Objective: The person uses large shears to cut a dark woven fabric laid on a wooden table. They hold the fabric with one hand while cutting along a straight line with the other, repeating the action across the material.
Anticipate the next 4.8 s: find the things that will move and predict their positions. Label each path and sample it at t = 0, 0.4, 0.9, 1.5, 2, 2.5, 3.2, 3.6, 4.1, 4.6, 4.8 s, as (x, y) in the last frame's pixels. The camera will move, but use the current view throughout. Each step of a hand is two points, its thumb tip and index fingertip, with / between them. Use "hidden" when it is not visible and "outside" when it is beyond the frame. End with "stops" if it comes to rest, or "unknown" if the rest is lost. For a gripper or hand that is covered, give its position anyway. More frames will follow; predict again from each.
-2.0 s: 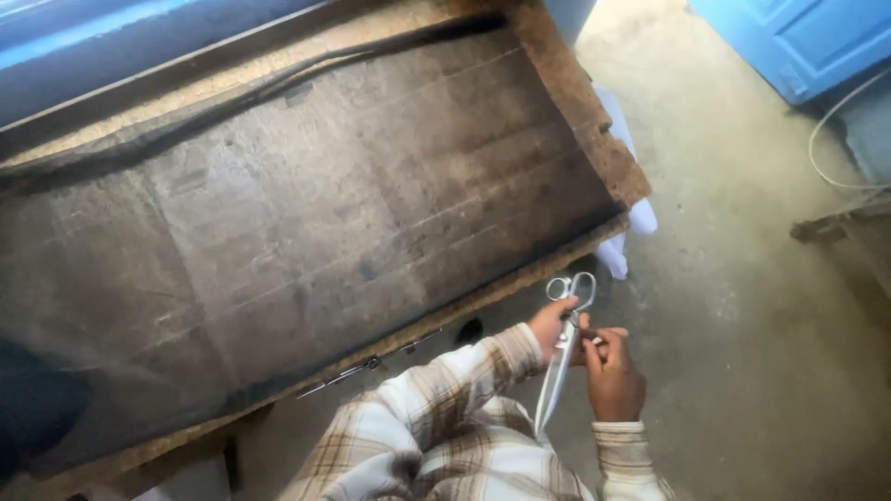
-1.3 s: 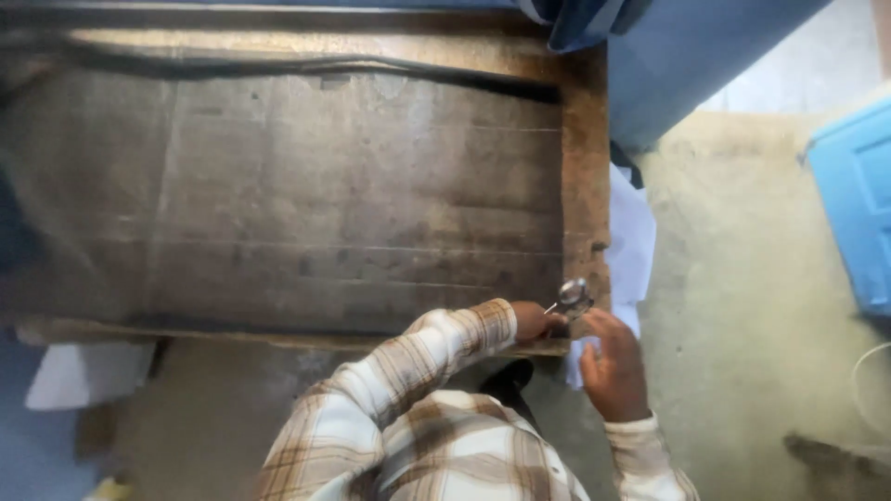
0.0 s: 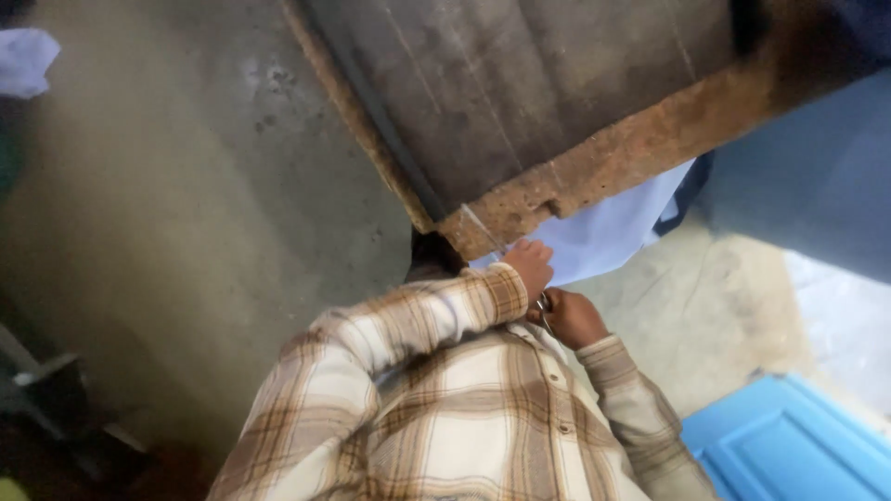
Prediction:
large metal shears: (512, 259) (592, 258) (539, 206) (543, 213) (542, 211) (544, 217) (532, 193) (532, 194) (513, 166) (505, 152) (501, 147)
dark woven mesh fabric: (515, 77) (515, 77) (515, 77) (523, 122) (548, 119) (545, 124) (546, 122) (542, 120) (536, 119) stops
left hand: (543, 279)/(541, 274) (521, 216)/(520, 220) (503, 188)/(507, 189) (516, 173)/(520, 196) (517, 175)/(520, 193) (519, 178)/(523, 195) (518, 180)/(518, 197) (517, 179)/(519, 202) (510, 186)/(512, 210) (513, 188)/(517, 197) (514, 193)/(519, 208)
right hand: (530, 315)/(543, 307) (591, 298)/(593, 308) (541, 250)/(549, 255) (544, 262)/(554, 257) (542, 258)/(558, 261) (552, 266)/(562, 267) (536, 238)/(547, 241) (532, 237)/(549, 244) (505, 212)/(528, 221) (495, 196)/(515, 204) (492, 191)/(514, 199)

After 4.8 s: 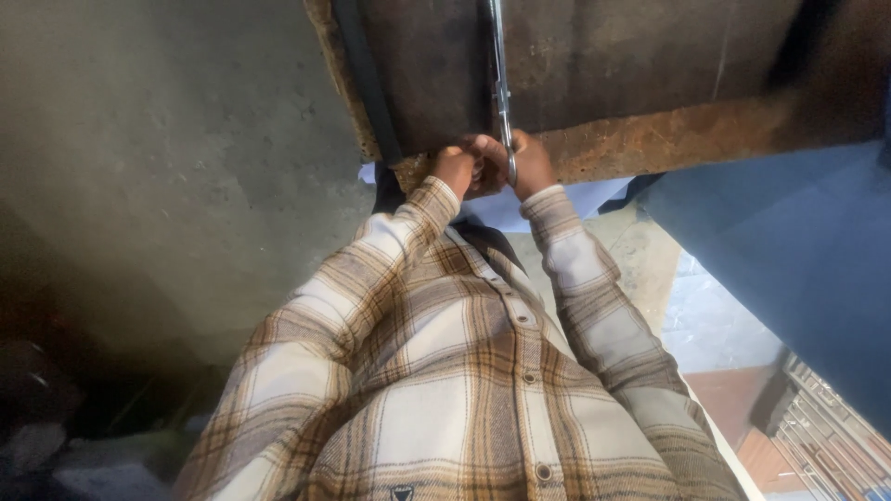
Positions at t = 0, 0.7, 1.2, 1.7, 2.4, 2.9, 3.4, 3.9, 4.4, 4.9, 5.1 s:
large metal shears: (501, 86) (501, 46) (498, 15) outside outside outside outside outside outside outside outside
dark woven mesh fabric: (557, 63) (567, 51) (568, 39) (572, 30) (585, 14) (581, 0) outside outside outside outside outside
left hand: (492, 141)/(491, 159) (497, 141)/(487, 166) (491, 140)/(474, 162) (489, 173)/(490, 174) (501, 92)/(484, 77) (500, 90)/(495, 66) (496, 89)/(498, 57) (494, 84)/(495, 56) (491, 89)/(497, 57) (498, 84)/(492, 62) (492, 89)/(489, 70)
right hand: (472, 140)/(493, 156) (474, 96)/(497, 117) (467, 57)/(496, 76) (465, 56)/(494, 78) (479, 52)/(496, 62) (466, 23)/(490, 43) outside outside outside outside outside

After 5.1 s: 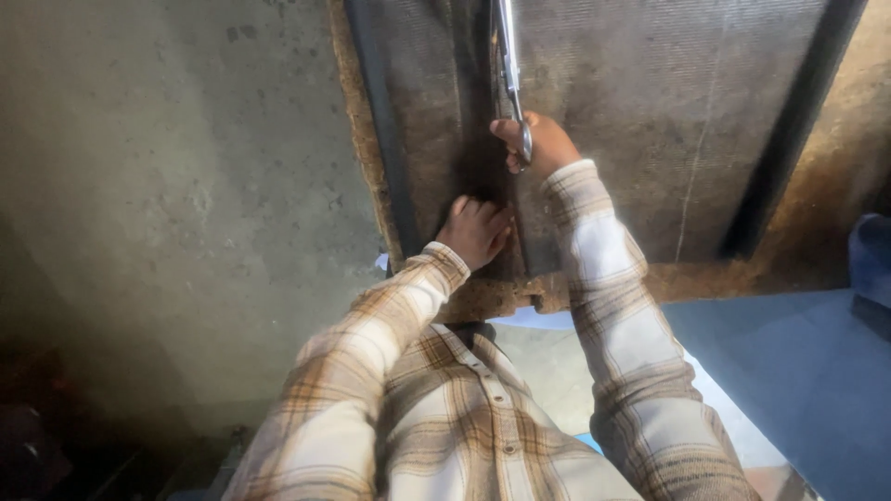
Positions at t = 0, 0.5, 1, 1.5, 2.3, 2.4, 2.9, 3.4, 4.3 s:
large metal shears: (511, 77) (496, 71) (482, 56) (482, 37) outside outside outside outside outside
dark woven mesh fabric: (592, 128) (582, 142) (576, 140) (577, 129) (573, 112) (575, 108) (571, 110) (569, 90) (570, 58)
left hand: (509, 230)/(507, 216) (492, 218)/(489, 203) (506, 238)/(504, 201) (505, 236)/(502, 202) (505, 234)/(504, 204) (505, 235)/(504, 204) (503, 236)/(504, 204) (501, 230)/(502, 200) (501, 228)/(503, 199)
right hand: (493, 124)/(508, 134) (477, 113)/(494, 127) (456, 88)/(478, 104) (457, 75)/(476, 94) (464, 50)/(475, 57) (462, 41)/(475, 52) (466, 59)/(472, 64) outside outside

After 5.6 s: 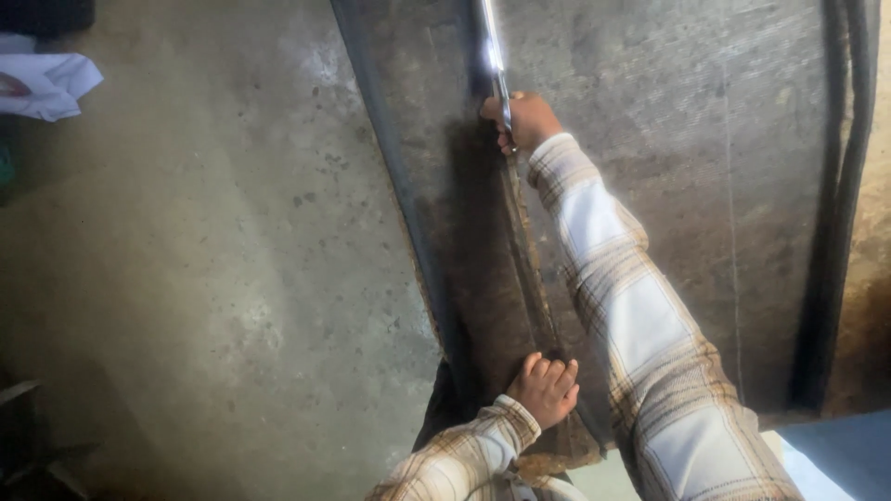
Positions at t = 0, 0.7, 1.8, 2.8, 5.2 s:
large metal shears: (496, 61) (491, 31) (633, 348) (744, 493) (846, 334)
dark woven mesh fabric: (613, 188) (615, 178) (591, 257) (522, 154) (511, 81)
left hand: (575, 388)/(576, 363) (576, 385)/(576, 362) (579, 369)/(578, 347) (569, 364)/(569, 346) unknown
right hand: (484, 111)/(498, 115) (482, 80)/(493, 84) (630, 404)/(636, 411) outside (811, 335)/(856, 341)

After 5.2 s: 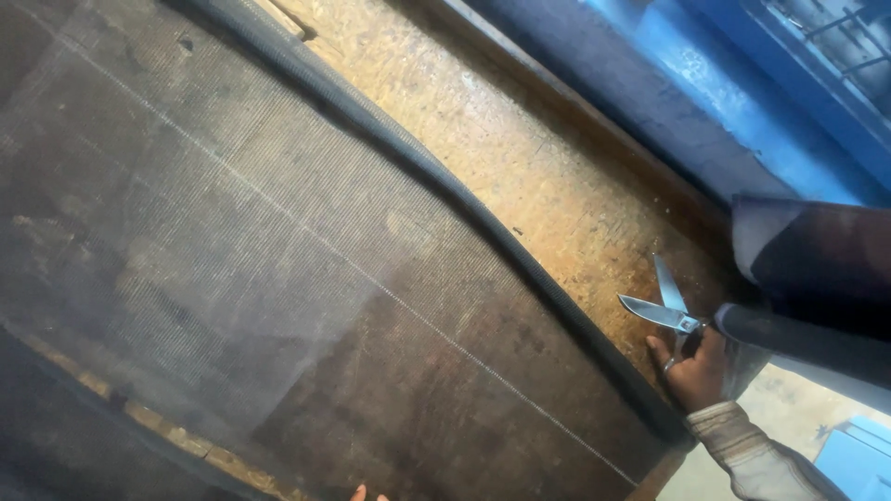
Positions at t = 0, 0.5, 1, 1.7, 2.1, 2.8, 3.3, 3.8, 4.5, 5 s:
large metal shears: (679, 321) (678, 320) (675, 316) (668, 311) (666, 310) (667, 303) (667, 283) (725, 416) outside outside
dark woven mesh fabric: (251, 278) (251, 278) (251, 278) (251, 278) (251, 278) (251, 278) (251, 278) (251, 278) (439, 419) (441, 423)
right hand: (652, 342)/(693, 323) (651, 344)/(699, 322) (648, 339)/(686, 321) (645, 336)/(687, 315) (643, 336)/(681, 318) (645, 331)/(679, 318) (642, 313)/(688, 299) (730, 471)/(731, 471) outside outside

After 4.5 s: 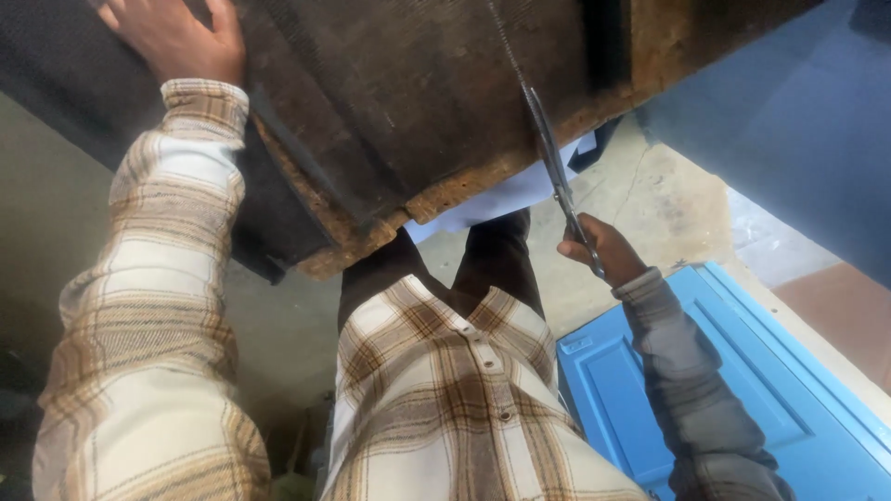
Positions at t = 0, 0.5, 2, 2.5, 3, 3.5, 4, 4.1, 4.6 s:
large metal shears: (560, 185) (561, 182) (551, 163) (550, 160) (536, 121) (526, 91) (516, 68) (512, 56) (503, 38)
dark woven mesh fabric: (348, 90) (350, 93) (350, 95) (353, 94) (346, 93) (341, 84) (344, 83) (340, 81) (335, 76)
right hand: (557, 246)/(571, 245) (556, 241)/(578, 245) (551, 218)/(570, 224) (550, 215)/(570, 223) (535, 187)/(558, 196) (516, 166)/(547, 175) (504, 147)/(536, 159) (499, 136)/(532, 148) (489, 119)/(530, 129)

